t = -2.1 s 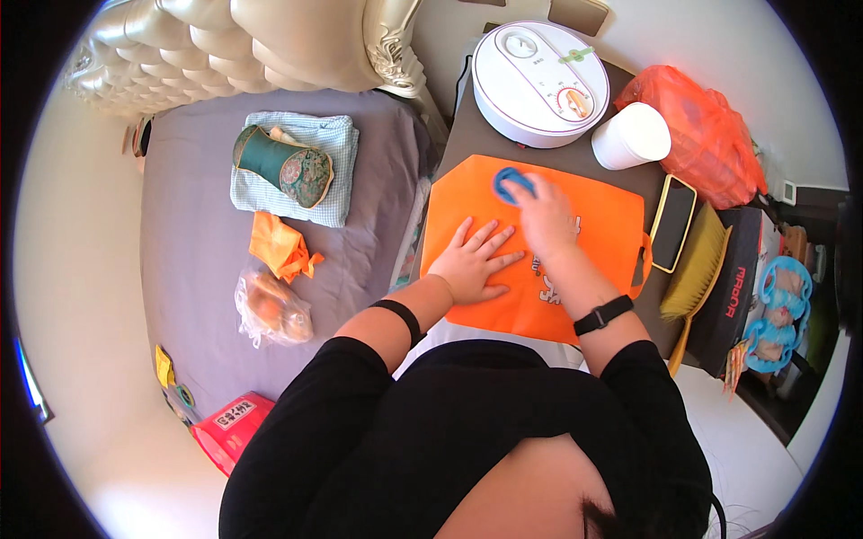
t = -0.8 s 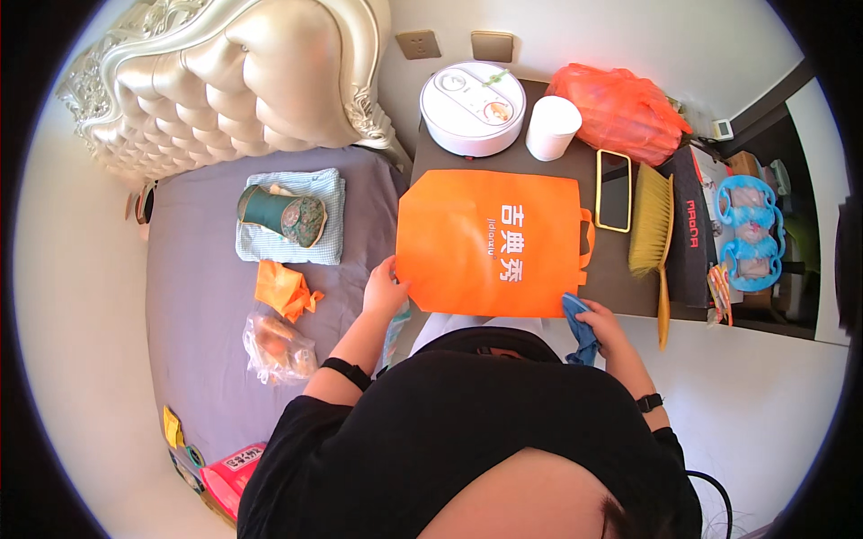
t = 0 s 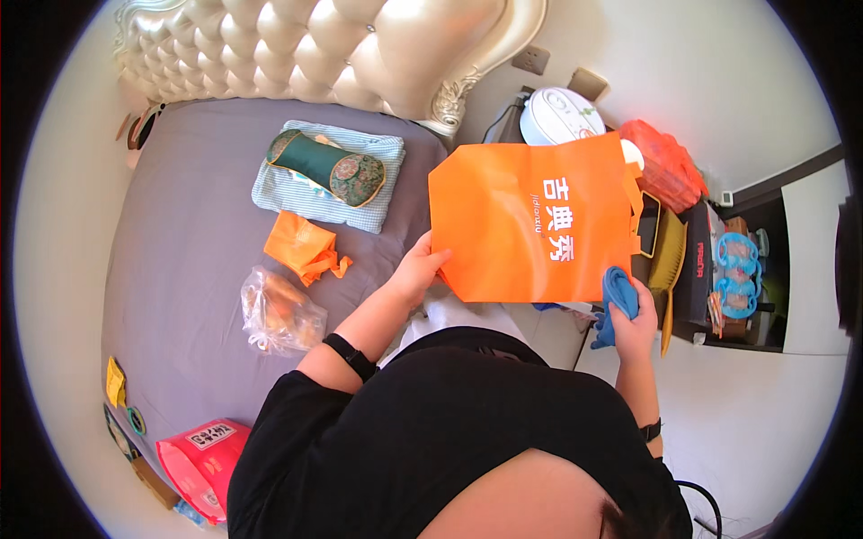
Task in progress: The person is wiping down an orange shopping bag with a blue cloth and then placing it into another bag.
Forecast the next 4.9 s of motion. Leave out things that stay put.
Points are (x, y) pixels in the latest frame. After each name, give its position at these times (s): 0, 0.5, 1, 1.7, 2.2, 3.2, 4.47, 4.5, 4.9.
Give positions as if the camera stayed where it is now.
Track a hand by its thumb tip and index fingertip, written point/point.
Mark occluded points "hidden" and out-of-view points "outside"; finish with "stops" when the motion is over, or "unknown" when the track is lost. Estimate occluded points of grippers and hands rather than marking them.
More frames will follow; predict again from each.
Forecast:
orange shopping bag with large white characters: (531, 220) (516, 172) (489, 167) (449, 192) (461, 251) (336, 520) (150, 492) (150, 487) (173, 473)
blue cloth: (616, 302) (634, 294) (542, 334) (585, 280) (572, 245) hidden hidden hidden hidden
left hand: (450, 253)/(453, 231) (423, 240)/(426, 211) (448, 216)/(477, 203) (427, 220)/(430, 196) (463, 302)/(450, 277) (372, 536)/(352, 528) (188, 514)/(176, 509) (186, 510)/(175, 505) (212, 499)/(183, 482)
right hand: (614, 305)/(628, 279) (637, 291)/(666, 257) (564, 331)/(560, 304) (586, 278)/(589, 246) (571, 260)/(567, 233) (330, 496)/(313, 493) (178, 466)/(156, 449) (174, 467)/(152, 447) (145, 452)/(143, 437)

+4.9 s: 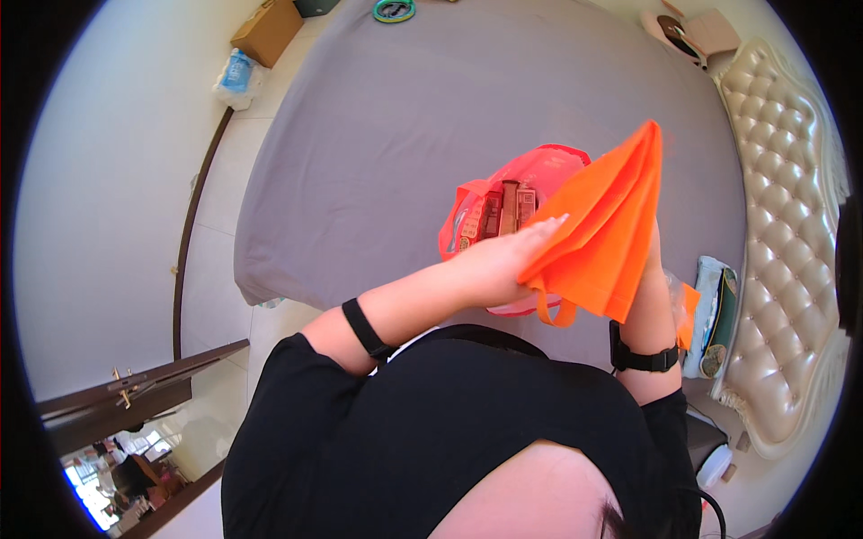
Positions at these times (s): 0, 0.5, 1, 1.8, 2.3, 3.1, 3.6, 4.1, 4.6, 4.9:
orange shopping bag with large white characters: (604, 226) (628, 216) (592, 196) (595, 183) (553, 197) (536, 204) (571, 217) stops
red tote bag with boxes inside: (515, 216) (513, 215) (521, 227) (531, 231) (510, 235) (517, 238) (526, 227) (519, 219) stops
left hand: (538, 285)/(565, 224) (588, 294)/(596, 211) (560, 267)/(561, 226) (518, 250)/(534, 232) (512, 252)/(518, 248) (505, 254)/(515, 251) (493, 261)/(490, 248) (587, 285)/(593, 277) (579, 295)/(584, 285) (574, 322)/(577, 318)
right hand: (643, 181)/(623, 150) (625, 193)/(614, 165) (619, 223)/(612, 197) (620, 213)/(626, 180) (570, 233)/(574, 205) (538, 246)/(546, 208) (610, 269)/(631, 253) (612, 322)/(616, 309) (641, 341)/(635, 334) (656, 368)/(649, 362)

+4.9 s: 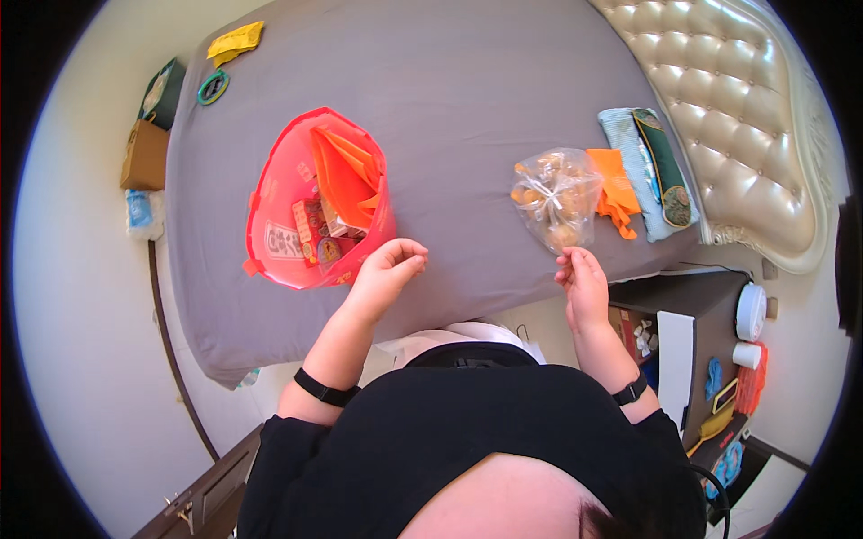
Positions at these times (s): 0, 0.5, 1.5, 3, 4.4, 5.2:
blue cloth: (713, 377) (713, 377) (713, 377) (713, 377) (720, 385) (733, 402)
small orange tote bag with white stripes: (614, 189) (614, 189) (602, 189) (698, 403) (696, 335) (709, 362)
left hand: (421, 257)/(424, 251) (500, 232)/(505, 227) (576, 209)/(571, 205) (698, 385)/(699, 374) (683, 286)/(680, 282) (689, 334)/(685, 325)
right hand: (576, 251)/(564, 248) (631, 245)/(621, 242) (616, 211)/(613, 207) (671, 424)/(674, 411) (692, 386)/(699, 375) (717, 407)/(725, 406)

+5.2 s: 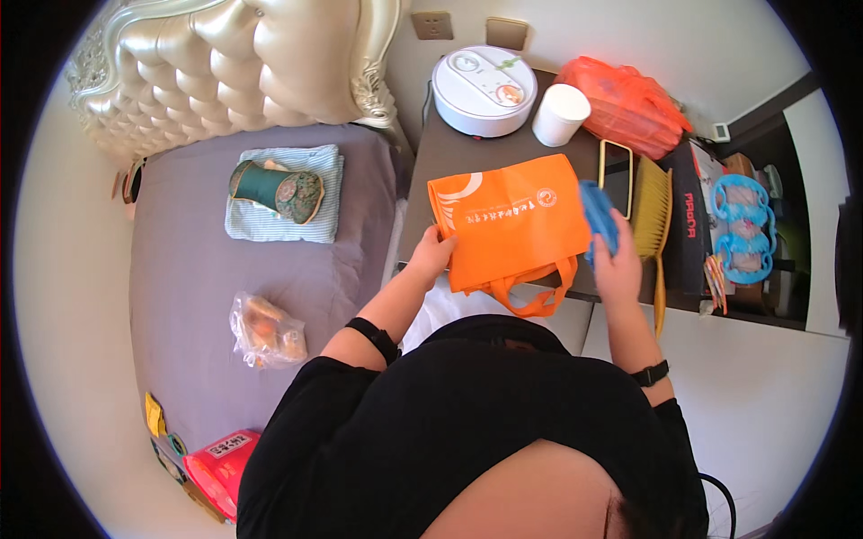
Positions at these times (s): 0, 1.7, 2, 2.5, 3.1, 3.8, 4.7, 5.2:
blue cloth: (599, 220) (544, 200) (498, 244) (476, 255) (488, 252) (463, 232) (558, 184) (515, 242)
small orange tote bag with white stripes: (510, 224) (533, 232) stops
right hand: (601, 237)/(617, 212) (547, 231)/(545, 208) (518, 263)/(502, 248) (501, 277)/(485, 263) (509, 275)/(496, 265) (484, 254)/(471, 234) (559, 214)/(556, 192) (537, 262)/(524, 248)

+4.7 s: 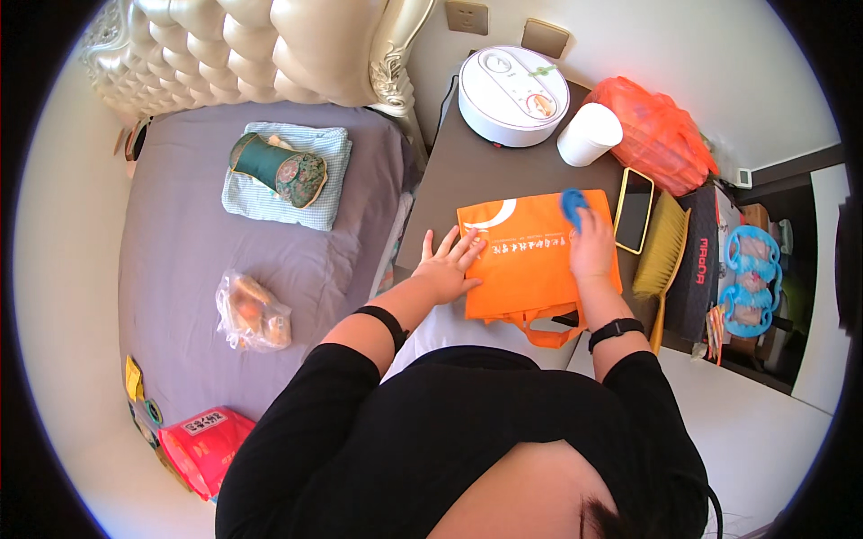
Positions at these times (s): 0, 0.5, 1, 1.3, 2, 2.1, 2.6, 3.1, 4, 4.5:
blue cloth: (574, 206) (519, 259) (512, 264) (587, 311) (634, 364) (641, 361) (576, 294) (447, 240) (466, 257) (518, 248)
small orange tote bag with white stripes: (538, 255) (538, 255) (538, 255) (538, 255) (568, 252) (573, 236) (503, 243) (516, 250) stops
right hand: (569, 235)/(570, 212) (539, 282)/(528, 266) (526, 295)/(517, 276) (593, 336)/(595, 316) (627, 381)/(642, 365) (633, 378)/(649, 363) (576, 308)/(592, 289) (458, 275)/(443, 250) (476, 289)/(465, 267) (522, 279)/(521, 251)

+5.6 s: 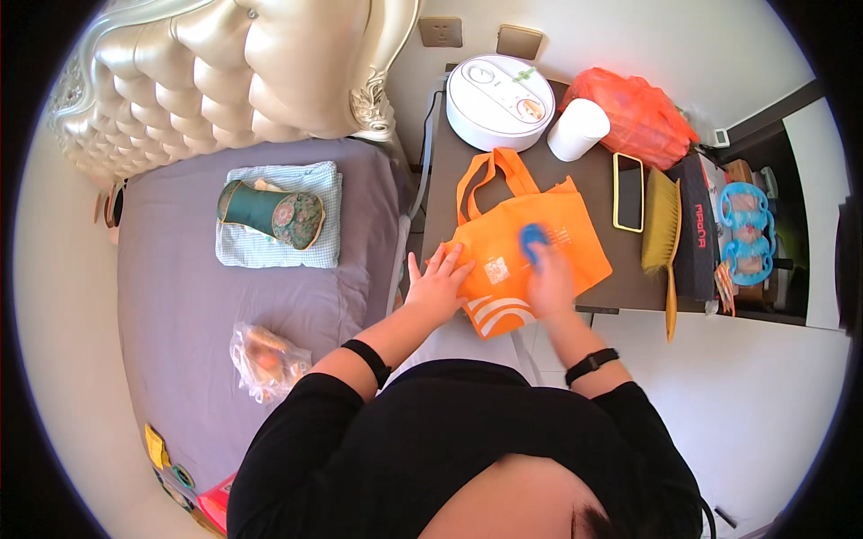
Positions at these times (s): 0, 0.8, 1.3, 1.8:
blue cloth: (534, 243) (480, 267) (498, 272) (607, 300)
right hand: (537, 269)/(533, 248) (492, 293)/(484, 275) (510, 303)/(501, 284) (611, 322)/(612, 302)

